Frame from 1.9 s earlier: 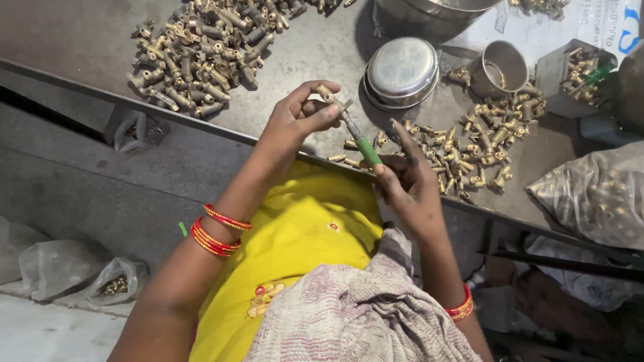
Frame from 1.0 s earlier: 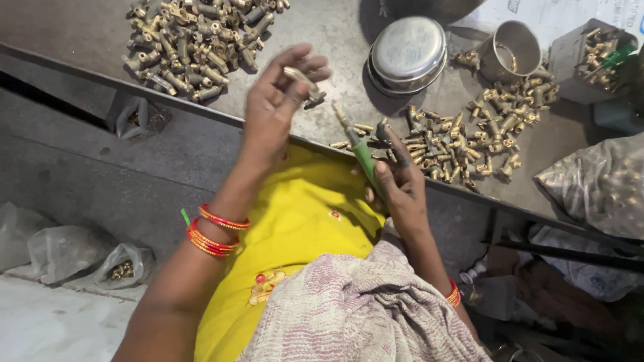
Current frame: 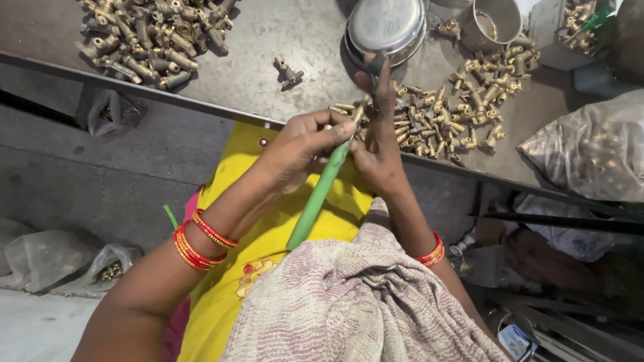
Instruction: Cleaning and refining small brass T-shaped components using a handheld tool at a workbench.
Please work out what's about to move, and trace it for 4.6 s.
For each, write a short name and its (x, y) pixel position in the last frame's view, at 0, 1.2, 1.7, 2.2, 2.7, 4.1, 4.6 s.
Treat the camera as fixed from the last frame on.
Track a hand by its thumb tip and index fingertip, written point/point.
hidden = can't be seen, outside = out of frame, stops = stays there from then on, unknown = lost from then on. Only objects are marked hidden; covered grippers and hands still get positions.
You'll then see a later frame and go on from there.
green-handled tool: (322, 189) (318, 186) (331, 142) (318, 145) (336, 145) (340, 132) (349, 144)
brass T-shaped component: hidden hidden (290, 94) (280, 81) (294, 77) (295, 78) (291, 130)
small tapered brass pin: (359, 111) (355, 99) (315, 63) hidden hidden hidden hidden
left hand: (348, 127)/(351, 130) (343, 121)/(352, 125) (321, 87)/(310, 86) (256, 48)/(284, 50) (284, 64)/(290, 37) (294, 79)/(298, 52) (271, 90)/(278, 72)
right hand: (343, 134)/(385, 69) (358, 115)/(371, 46) (337, 152)/(331, 141) (330, 165)/(349, 110) (350, 147)/(347, 113) (342, 147)/(362, 95) (367, 164)/(354, 121)

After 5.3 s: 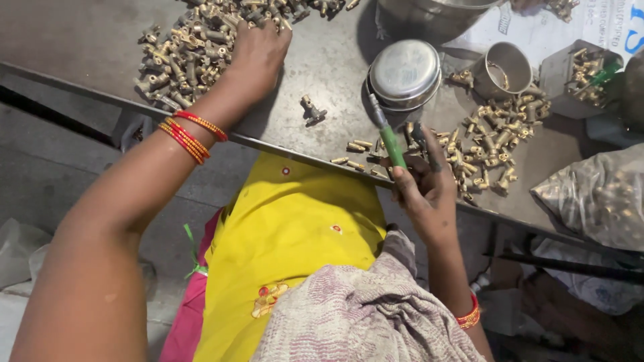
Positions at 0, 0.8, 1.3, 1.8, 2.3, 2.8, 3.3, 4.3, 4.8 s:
green-handled tool: (392, 148) (374, 156) (364, 158) (364, 168) (360, 165) (361, 169) (346, 173) (339, 221) (328, 229)
brass T-shaped component: hidden (308, 75) (323, 100) (329, 111) (323, 117) (313, 113) hidden hidden hidden
small tapered brass pin: hidden hidden hidden hidden hidden hidden (323, 117) (374, 148) (355, 122)
left hand: (273, 61)/(278, 35) (309, 81)/(308, 71) (320, 109)/(319, 82) (332, 113)/(340, 94) (327, 116)/(332, 99) (317, 112)/(323, 94) (328, 133)/(335, 122) (368, 160)/(370, 167) (367, 166)/(364, 175)
right hand: (396, 168)/(424, 127) (376, 176)/(404, 134) (379, 170)/(388, 132) (372, 180)/(379, 140) (371, 183)/(378, 140) (361, 183)/(387, 143) (352, 185)/(381, 141) (358, 156)/(393, 109) (355, 144)/(353, 112)

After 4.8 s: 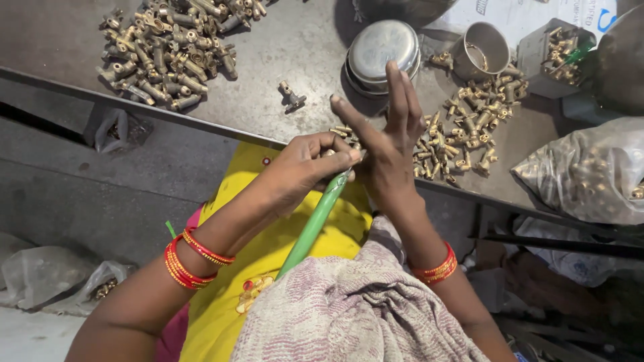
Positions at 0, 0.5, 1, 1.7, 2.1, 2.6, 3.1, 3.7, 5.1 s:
green-handled tool: (316, 221) (322, 167) (317, 175) (338, 157) (336, 167) (338, 168) (339, 153) (346, 167) (343, 151)
brass T-shaped component: hidden (299, 119) (269, 100) (303, 97) (299, 100) (267, 62) (300, 102) (294, 144) hidden
small tapered brass pin: (339, 111) (322, 89) (286, 123) hidden hidden (306, 101) hidden hidden hidden
left hand: (353, 156)/(351, 165) (328, 109)/(323, 114) (250, 66)/(271, 71) (292, 88)/(304, 64) (295, 100)/(304, 77) (258, 61)/(251, 30) (297, 98)/(304, 79) (283, 108)/(291, 98) (287, 111)/(313, 100)
right hand: (340, 134)/(336, 100) (335, 179)/(341, 146) (329, 191)/(345, 141) (349, 165)/(369, 118) (355, 167)/(346, 142) (356, 168)/(345, 138) (343, 166)/(364, 122) (360, 182)/(352, 148) (357, 153)/(361, 115)

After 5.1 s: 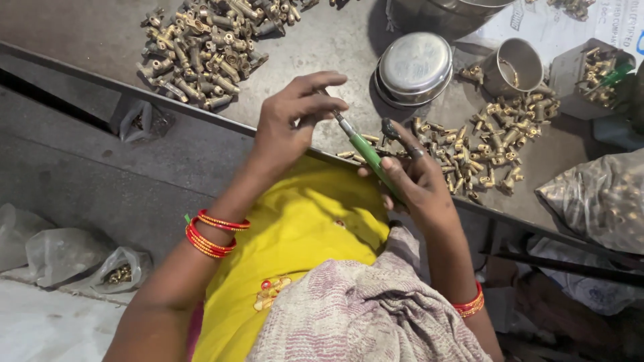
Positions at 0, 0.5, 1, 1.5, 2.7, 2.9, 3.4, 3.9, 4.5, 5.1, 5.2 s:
green-handled tool: (370, 158) (364, 156) (368, 159) (353, 168) (344, 224) (339, 230) (351, 180) (346, 184) (360, 175) stops
brass T-shaped component: (327, 99) (327, 104) (302, 133) hidden hidden hidden (335, 130) (298, 103) (332, 106) stops
small tapered brass pin: hidden hidden (344, 110) (337, 85) (392, 158) (383, 140) (361, 97) (321, 124) hidden hidden hidden
left hand: (319, 114)/(346, 105) (329, 107)/(334, 79) (311, 138)/(318, 125) (344, 115)/(352, 109) (385, 167)/(387, 172) (384, 170)/(381, 176) (362, 120)/(353, 122) (283, 69)/(305, 73) (326, 93)/(334, 73) (332, 110)/(340, 88) (329, 109)/(335, 87)
right hand: (385, 162)/(391, 123) (370, 174)/(392, 130) (374, 177)/(403, 134) (374, 178)/(370, 139) (360, 166)/(404, 105) (374, 147)/(372, 116) (365, 183)/(350, 169) (358, 196)/(372, 153) (375, 181)/(379, 140) (382, 181)/(372, 158) (383, 182)/(366, 184)

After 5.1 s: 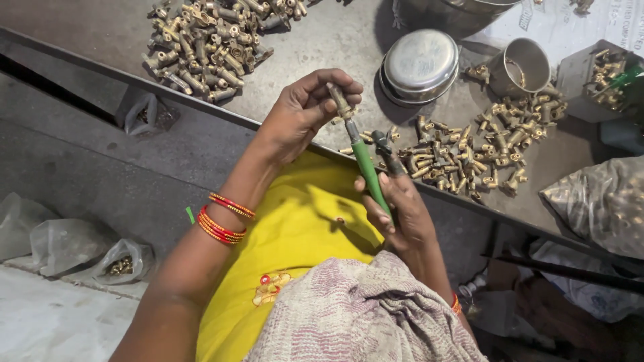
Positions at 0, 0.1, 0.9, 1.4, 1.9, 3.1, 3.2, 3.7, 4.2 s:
green-handled tool: (369, 172) (368, 171) (369, 153) (369, 167) (413, 129) (374, 144) (369, 144) (364, 157) (352, 169)
brass T-shaped component: (340, 102) (338, 101) (333, 99) (320, 141) hidden hidden hidden hidden hidden
brass T-shaped component: hidden hidden hidden hidden hidden (329, 94) (326, 94) (304, 123) (332, 121)
small tapered brass pin: hidden hidden hidden hidden hidden hidden hidden (341, 101) (359, 85)
left hand: (338, 103)/(347, 80) (335, 102)/(342, 79) (333, 96)/(342, 77) (317, 120)/(327, 113) (265, 41)/(255, 32) (336, 93)/(329, 67) (333, 92)/(330, 65) (319, 129)/(326, 104) (359, 115)/(368, 109)
right hand: (387, 175)/(376, 153) (387, 177)/(370, 178) (376, 170)/(401, 125) (385, 186)/(382, 149) (422, 151)/(452, 111) (380, 159)/(395, 117) (386, 169)/(388, 120) (374, 168)/(398, 125) (371, 172)/(370, 128)

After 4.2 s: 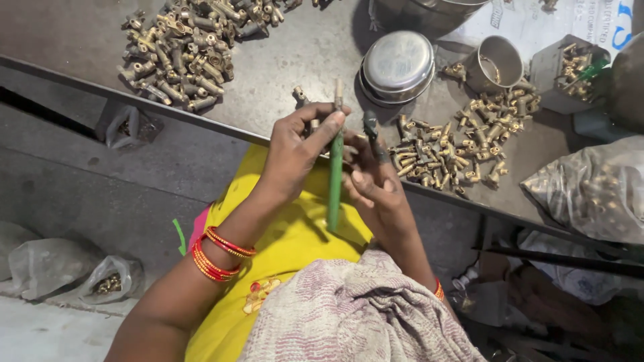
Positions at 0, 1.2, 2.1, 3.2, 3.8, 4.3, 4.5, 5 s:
green-handled tool: (335, 173) (337, 213) (337, 212) (334, 173) (347, 169) (354, 168) (355, 172) (362, 176)
brass T-shaped component: (313, 126) hidden hidden (293, 101) (322, 106) (326, 102) (325, 103) (296, 72)
small tapered brass pin: (338, 89) (373, 141) (372, 126) (302, 123) hidden hidden hidden (339, 112)
left hand: (339, 118)/(348, 113) (363, 147)/(377, 160) (362, 144)/(375, 152) (274, 66)/(298, 72) (317, 92)/(321, 73) (326, 104)/(333, 77) (321, 106)/(333, 80) (292, 73)/(291, 43)
right hand: (354, 175)/(352, 131) (339, 153)/(393, 106) (368, 137)/(394, 91) (341, 187)/(367, 138) (357, 177)/(377, 132) (364, 172)/(381, 129) (373, 176)/(353, 185) (379, 177)/(358, 167)

